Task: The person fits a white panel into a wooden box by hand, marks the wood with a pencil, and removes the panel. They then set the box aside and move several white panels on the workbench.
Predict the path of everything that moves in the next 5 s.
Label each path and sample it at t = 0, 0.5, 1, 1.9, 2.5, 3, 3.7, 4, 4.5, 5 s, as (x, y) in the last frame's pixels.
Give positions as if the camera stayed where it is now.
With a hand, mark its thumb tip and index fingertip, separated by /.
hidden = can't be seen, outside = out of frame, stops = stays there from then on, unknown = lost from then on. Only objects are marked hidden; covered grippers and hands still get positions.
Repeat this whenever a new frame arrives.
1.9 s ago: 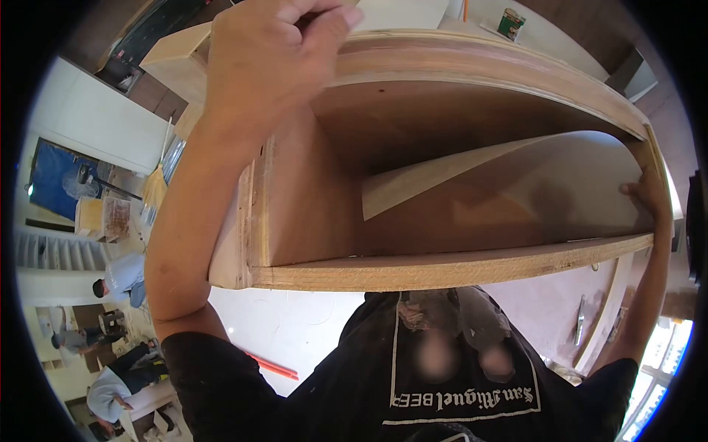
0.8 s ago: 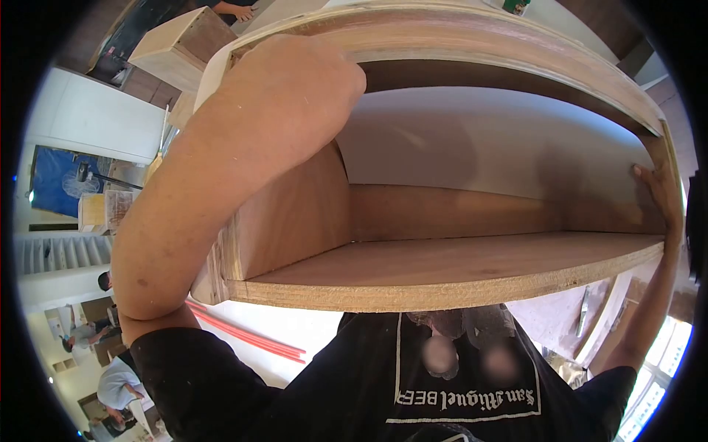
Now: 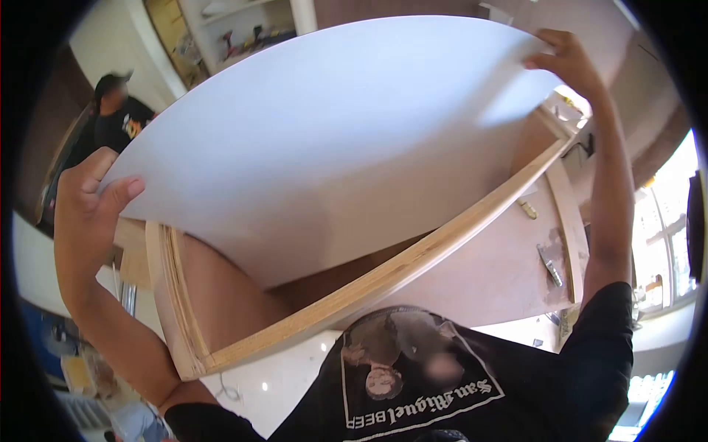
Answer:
white laminate panel: (337, 149) (354, 125) (358, 119) (313, 128) (385, 117) (491, 116) (529, 101) (503, 86) (372, 59) (264, 64)
left hand: (137, 179)/(127, 178) (105, 139)/(112, 94) (103, 139)/(106, 92) (111, 117)/(108, 110) unknown
right hand: (532, 58)/(530, 43) (526, 28)/(526, 1) (520, 50)/(523, 47) (587, 100)/(578, 90) unknown

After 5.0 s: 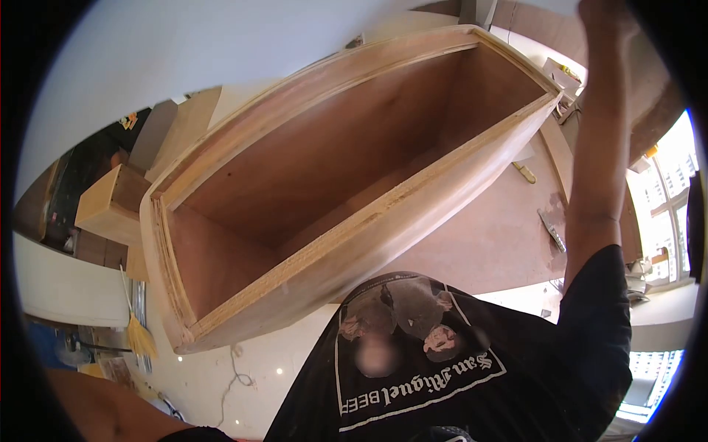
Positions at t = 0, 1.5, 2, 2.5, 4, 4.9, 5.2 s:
white laminate panel: (210, 39) hidden hidden (241, 145) (306, 171) (322, 182) (327, 190)

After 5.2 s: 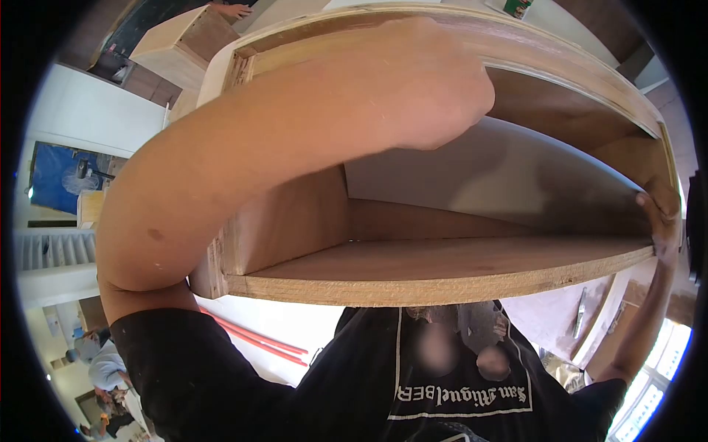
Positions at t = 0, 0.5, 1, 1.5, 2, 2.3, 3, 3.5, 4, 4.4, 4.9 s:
white laminate panel: (487, 177) (478, 171) (456, 206) (560, 160) (561, 133) (561, 116) (539, 179) (540, 142) (541, 126) (523, 123) (508, 131)
left hand: (427, 109)/(423, 110) (451, 100)/(440, 98) (436, 107)/(431, 106) (441, 121)/(436, 116) (456, 119)/(450, 111) (482, 138)/(472, 133) (421, 105)/(400, 100) (412, 92)/(391, 89) (408, 93)/(407, 93) (430, 101)/(416, 87) (451, 208)/(432, 198)
right hand: (643, 195)/(653, 202) (514, 305)/(499, 232) (359, 227)/(364, 208) (352, 228)/(364, 220) (350, 230)/(364, 231) (409, 218)/(423, 214) (641, 218)/(637, 187) (637, 180)/(643, 178) (629, 171)/(640, 181) (630, 169)/(636, 169) (634, 170)/(638, 175)

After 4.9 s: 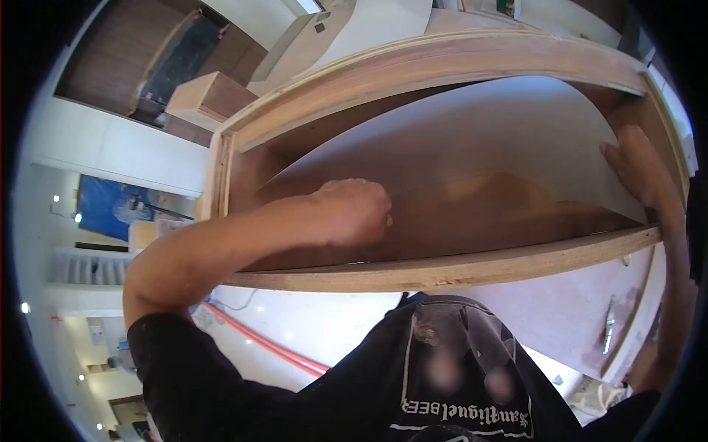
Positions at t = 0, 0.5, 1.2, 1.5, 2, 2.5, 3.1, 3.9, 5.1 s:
white laminate panel: (454, 144) (492, 124) (487, 127) (485, 130) (460, 140) (448, 153) (448, 147) (439, 137) (479, 129)
left hand: (381, 225)/(370, 219) (377, 214)/(369, 213) (376, 210)/(369, 209) (363, 202)/(356, 199) (325, 171)/(318, 170) (321, 156)/(315, 154) (322, 165)/(315, 161) (331, 163)/(316, 161) (339, 162)/(311, 154)
right hand: (610, 143)/(621, 148) (608, 157)/(617, 155) (611, 149)/(619, 160) (612, 143)/(621, 146) (609, 139)/(619, 139) (607, 129)/(618, 126) (605, 116)/(619, 112) (601, 105)/(605, 89) (612, 110)/(624, 101)

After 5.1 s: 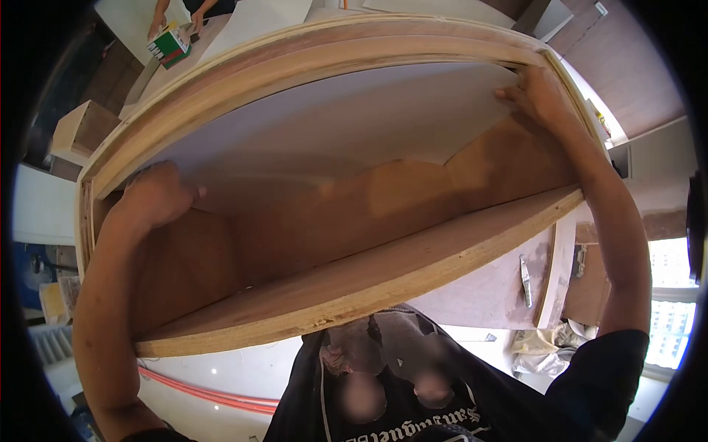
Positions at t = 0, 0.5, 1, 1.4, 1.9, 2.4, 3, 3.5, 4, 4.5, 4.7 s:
white laminate panel: (343, 127) (326, 124) (328, 119) (324, 124) (331, 117) (322, 116) (312, 122) (309, 128) (306, 134) (318, 137) (323, 135)
left hand: (196, 190)/(170, 185) (200, 186)/(171, 178) (201, 185)/(172, 173) (206, 180)/(177, 170) (207, 227)/(200, 159) (190, 211)/(147, 178) (169, 204)/(124, 201) unknown
right hand: (501, 88)/(515, 78) (502, 84)/(513, 81) (498, 91)/(507, 80) (496, 80)/(507, 78) (490, 72)/(500, 67) (493, 71)/(506, 68) (498, 75)/(505, 72) unknown

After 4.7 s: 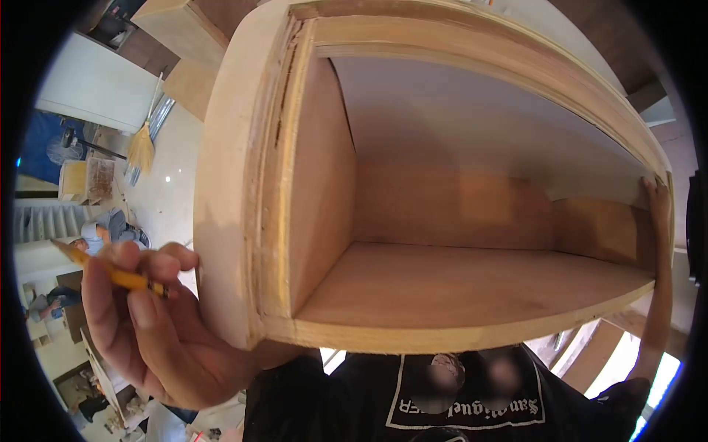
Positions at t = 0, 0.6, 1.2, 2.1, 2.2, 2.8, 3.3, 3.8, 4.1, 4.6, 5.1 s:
white laminate panel: (481, 127) (491, 127) (499, 126) (496, 139) (497, 129) (509, 143) (528, 137) stops
yellow pencil: (113, 273) (84, 247) (114, 255) (129, 270) (118, 256) (116, 284) (112, 264) (152, 312) (115, 252) (180, 360) hidden
left hand: (128, 309)/(87, 255) (117, 297)/(76, 232) (147, 284)/(118, 249) (149, 280)/(116, 243) (141, 276)/(112, 232) (148, 303)/(121, 252) (149, 294)/(112, 238) (212, 331)/(164, 266) (142, 275)/(120, 224) (395, 350)/(130, 209) (568, 227)/(568, 217)
right hand: (648, 179)/(654, 175) (655, 178)/(660, 174) (647, 179)/(652, 171) (663, 184)/(661, 175) (659, 184)/(660, 181) (659, 188)/(663, 193) (670, 196)/(670, 195) (670, 198)/(669, 197) (668, 195)/(668, 196) (671, 196)/(671, 200) (669, 197)/(671, 194)

